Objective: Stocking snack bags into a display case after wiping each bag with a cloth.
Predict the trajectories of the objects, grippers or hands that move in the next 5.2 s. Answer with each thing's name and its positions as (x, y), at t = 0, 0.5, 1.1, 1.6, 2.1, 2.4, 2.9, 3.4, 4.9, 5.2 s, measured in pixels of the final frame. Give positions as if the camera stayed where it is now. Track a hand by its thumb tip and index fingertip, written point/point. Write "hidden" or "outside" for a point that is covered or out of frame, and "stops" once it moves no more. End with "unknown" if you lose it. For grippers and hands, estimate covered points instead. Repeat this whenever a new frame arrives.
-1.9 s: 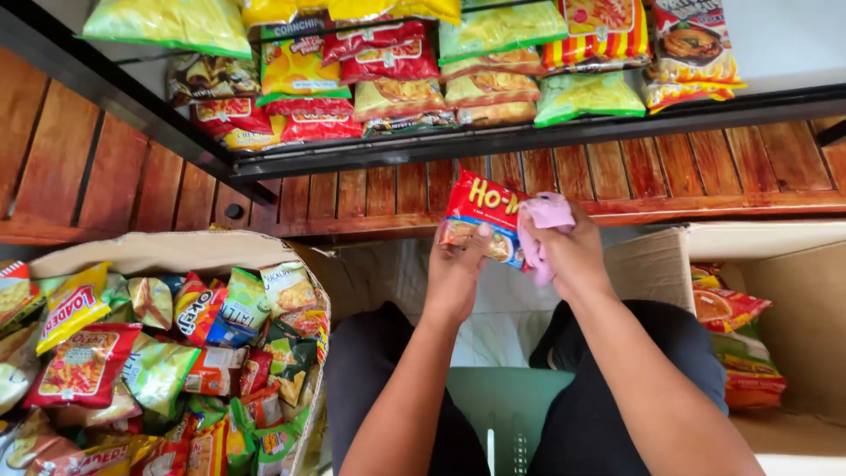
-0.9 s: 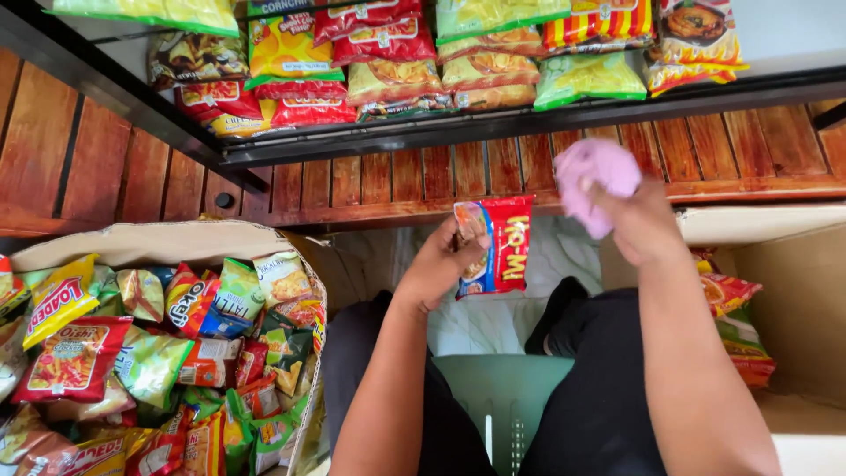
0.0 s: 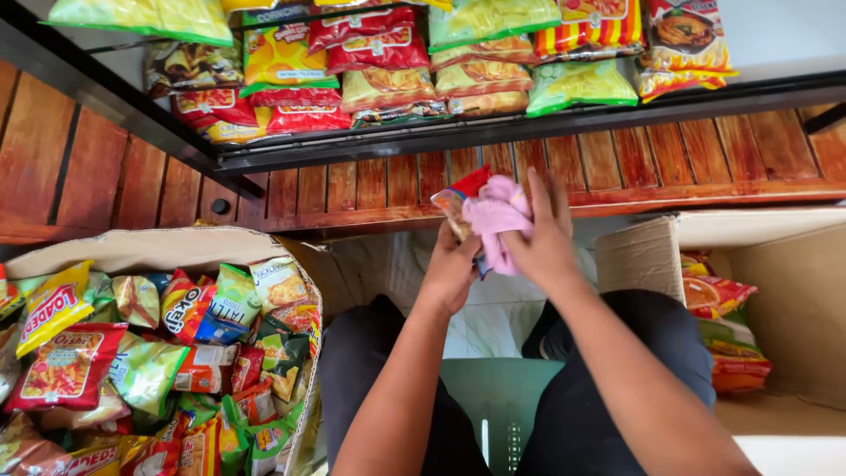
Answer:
red and blue Ho-Mi noodle packet: (465, 205) (466, 209) (457, 198) (455, 196) (486, 224) (474, 204) (451, 202) (446, 197) (441, 204) (451, 202)
pink cloth: (498, 219) (529, 202) (513, 234) (574, 196) (533, 192) (540, 197) (520, 220) (521, 227) (524, 223) (509, 229)
left hand: (478, 230)/(473, 209) (454, 219)/(460, 201) (450, 213)/(446, 194) (456, 209)/(439, 184) (490, 232)/(475, 194) (479, 214)/(465, 187) (471, 216)/(432, 193) (463, 213)/(422, 193) (450, 210)/(431, 192) (470, 213)/(445, 192)
right hand: (499, 230)/(515, 181) (537, 199)/(526, 173) (496, 228)/(499, 212) (557, 193)/(574, 164) (499, 216)/(507, 194) (513, 197)/(520, 170) (492, 224)/(499, 202) (498, 232)/(501, 221) (521, 205)/(518, 183) (487, 232)/(488, 206)

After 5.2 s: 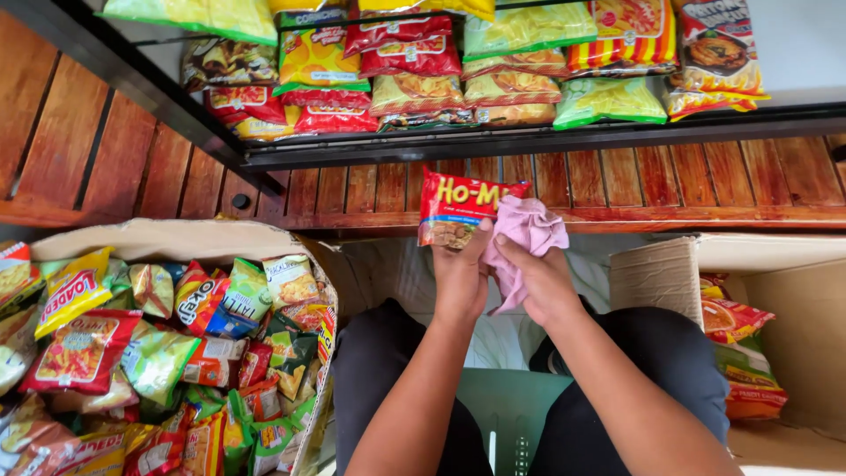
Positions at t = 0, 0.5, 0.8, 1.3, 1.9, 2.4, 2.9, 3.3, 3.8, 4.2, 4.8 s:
red and blue Ho-Mi noodle packet: (465, 212) (482, 216) (509, 229) (582, 178) outside outside outside outside outside hidden hidden
pink cloth: (525, 241) (579, 209) (577, 212) (700, 221) outside outside outside outside outside (488, 176) (274, 279)
left hand: (488, 223)/(463, 202) (497, 228)/(478, 208) (521, 248)/(500, 213) (648, 213)/(607, 139) outside outside outside outside outside (425, 175)/(415, 144) (284, 312)/(278, 307)
right hand: (503, 243)/(504, 218) (569, 208)/(570, 179) (557, 202)/(562, 187) (683, 221)/(690, 184) outside outside outside outside outside (465, 184)/(451, 133) (270, 280)/(269, 271)

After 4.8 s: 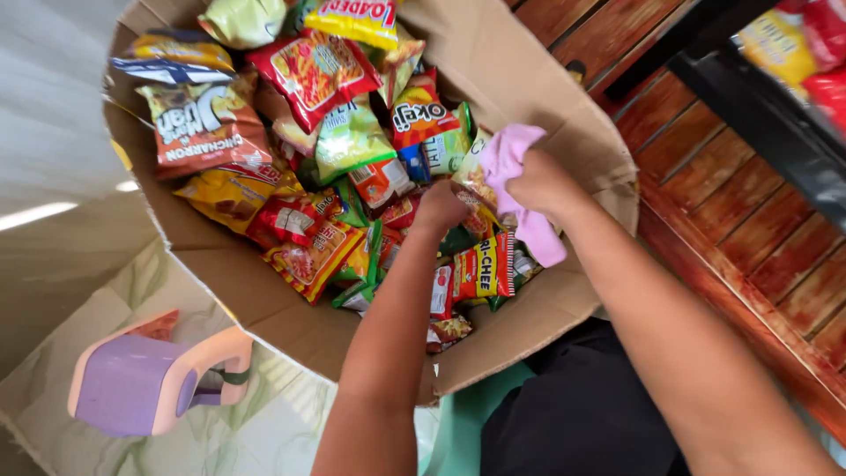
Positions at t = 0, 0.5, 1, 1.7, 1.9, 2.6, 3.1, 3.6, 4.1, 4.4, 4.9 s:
pink cloth: (513, 185) (483, 207) (539, 157) outside outside outside outside outside outside outside outside
dark green Piattos chip bag: (465, 231) (452, 207) (533, 263) outside outside outside outside outside outside outside outside
left hand: (467, 204)/(461, 190) (443, 227)/(440, 198) (532, 201)/(539, 159) outside outside outside outside outside outside outside outside
right hand: (512, 185)/(512, 170) (479, 209)/(485, 183) (545, 176)/(563, 128) outside outside outside outside outside outside outside outside

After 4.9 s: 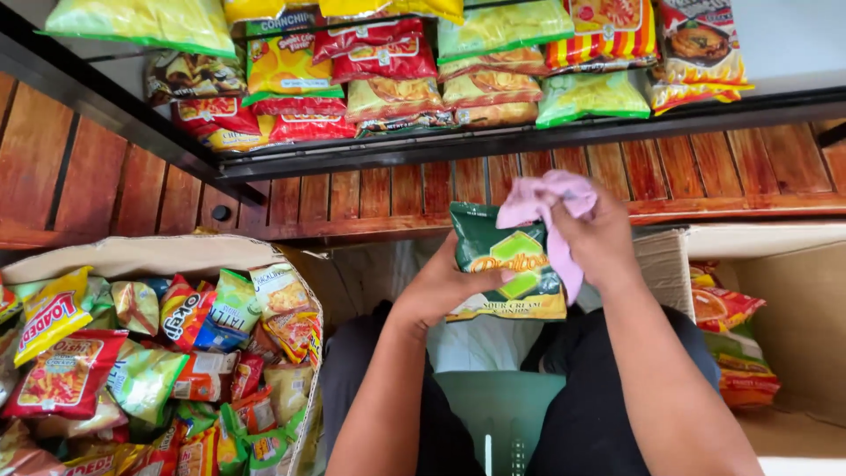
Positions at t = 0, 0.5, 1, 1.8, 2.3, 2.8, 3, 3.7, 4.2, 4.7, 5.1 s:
pink cloth: (551, 216) (537, 253) (492, 256) (471, 233) (565, 214) (629, 200) (611, 239) outside outside outside outside
dark green Piattos chip bag: (508, 264) (497, 275) (494, 314) (459, 200) (505, 230) (500, 248) (527, 213) outside outside outside outside
left hand: (506, 274)/(493, 226) (500, 301)/(496, 250) (502, 321)/(505, 279) (449, 222)/(440, 209) (424, 202)/(406, 189) (497, 262)/(469, 233) (499, 224)/(484, 209) (829, 138)/(809, 18) outside outside outside
right hand: (545, 203)/(547, 179) (516, 260)/(515, 222) (485, 252)/(486, 236) (465, 269)/(490, 220) (557, 214)/(568, 177) (622, 194)/(634, 166) (601, 216)/(617, 185) outside outside outside outside

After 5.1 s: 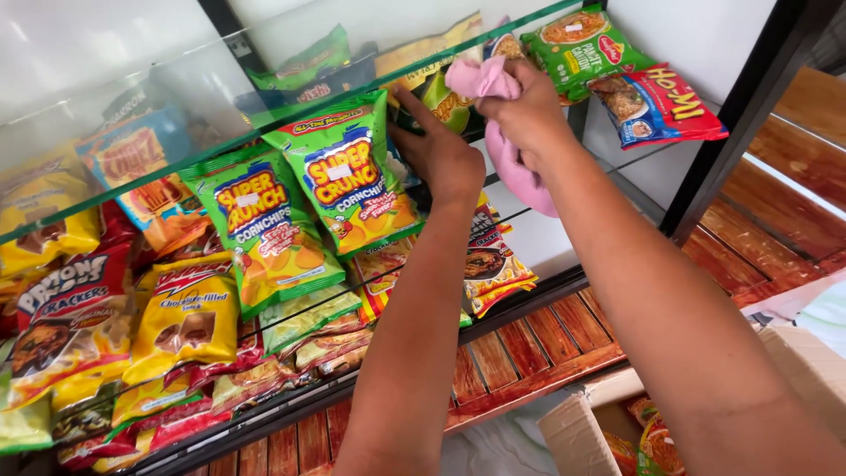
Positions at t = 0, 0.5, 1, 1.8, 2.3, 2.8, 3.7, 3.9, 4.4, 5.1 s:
pink cloth: (502, 126) (516, 131) (509, 138) (517, 176) (319, 398) outside outside outside outside (350, 447)
dark green Piattos chip bag: (439, 87) (447, 94) (442, 96) (425, 109) hidden hidden hidden hidden hidden hidden
left hand: (458, 145)/(393, 85) (467, 152)/(400, 91) (470, 154)/(416, 110) (470, 211)/(433, 146) (258, 472)/(206, 435) outside outside outside outside outside/(337, 474)
right hand: (480, 105)/(486, 72) (491, 108)/(499, 71) (485, 118)/(491, 91) (494, 159)/(496, 128) (292, 397)/(281, 373) outside outside outside outside (360, 428)/(357, 409)

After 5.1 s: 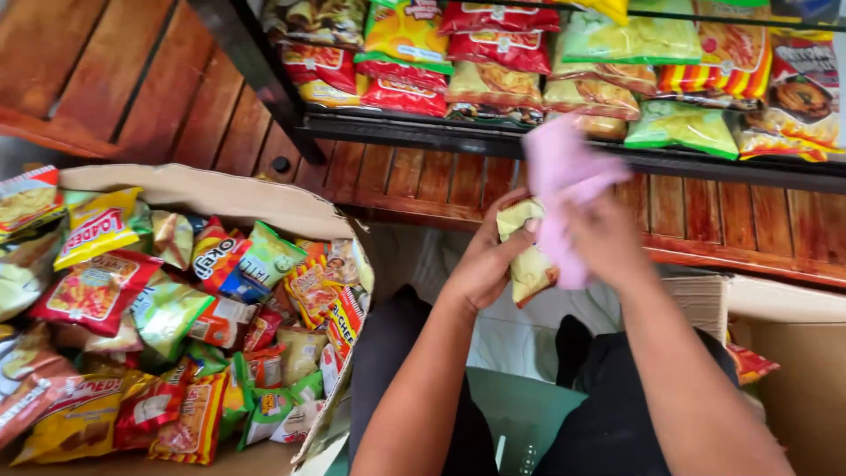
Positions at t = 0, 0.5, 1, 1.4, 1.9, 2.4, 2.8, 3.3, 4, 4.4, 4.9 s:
pink cloth: (566, 192) (582, 219) (513, 189) (489, 205) (549, 257) (503, 251) (513, 214) (509, 190) (564, 203) (585, 203) (527, 232)
cream Oishi Crackling snack bag: (529, 249) (548, 273) (495, 243) (459, 197) (491, 217) (491, 197) (488, 190) (475, 202) (524, 239) (529, 214) (493, 218)
left hand: (530, 231)/(534, 207) (575, 287)/(568, 237) (509, 214)/(509, 190) (462, 207)/(472, 191) (478, 195)/(482, 172) (491, 200)/(485, 188) (493, 206)/(502, 194) (484, 205)/(503, 194) (503, 214)/(529, 213) (506, 212)/(479, 188) (498, 213)/(513, 194)
right hand: (601, 180)/(598, 164) (572, 193)/(573, 193) (516, 218)/(525, 183) (471, 261)/(486, 210) (531, 225)/(524, 218) (517, 266)/(518, 242) (506, 243)/(527, 206) (512, 215)/(521, 184) (573, 177)/(559, 178) (571, 193)/(580, 171) (539, 225)/(542, 183)

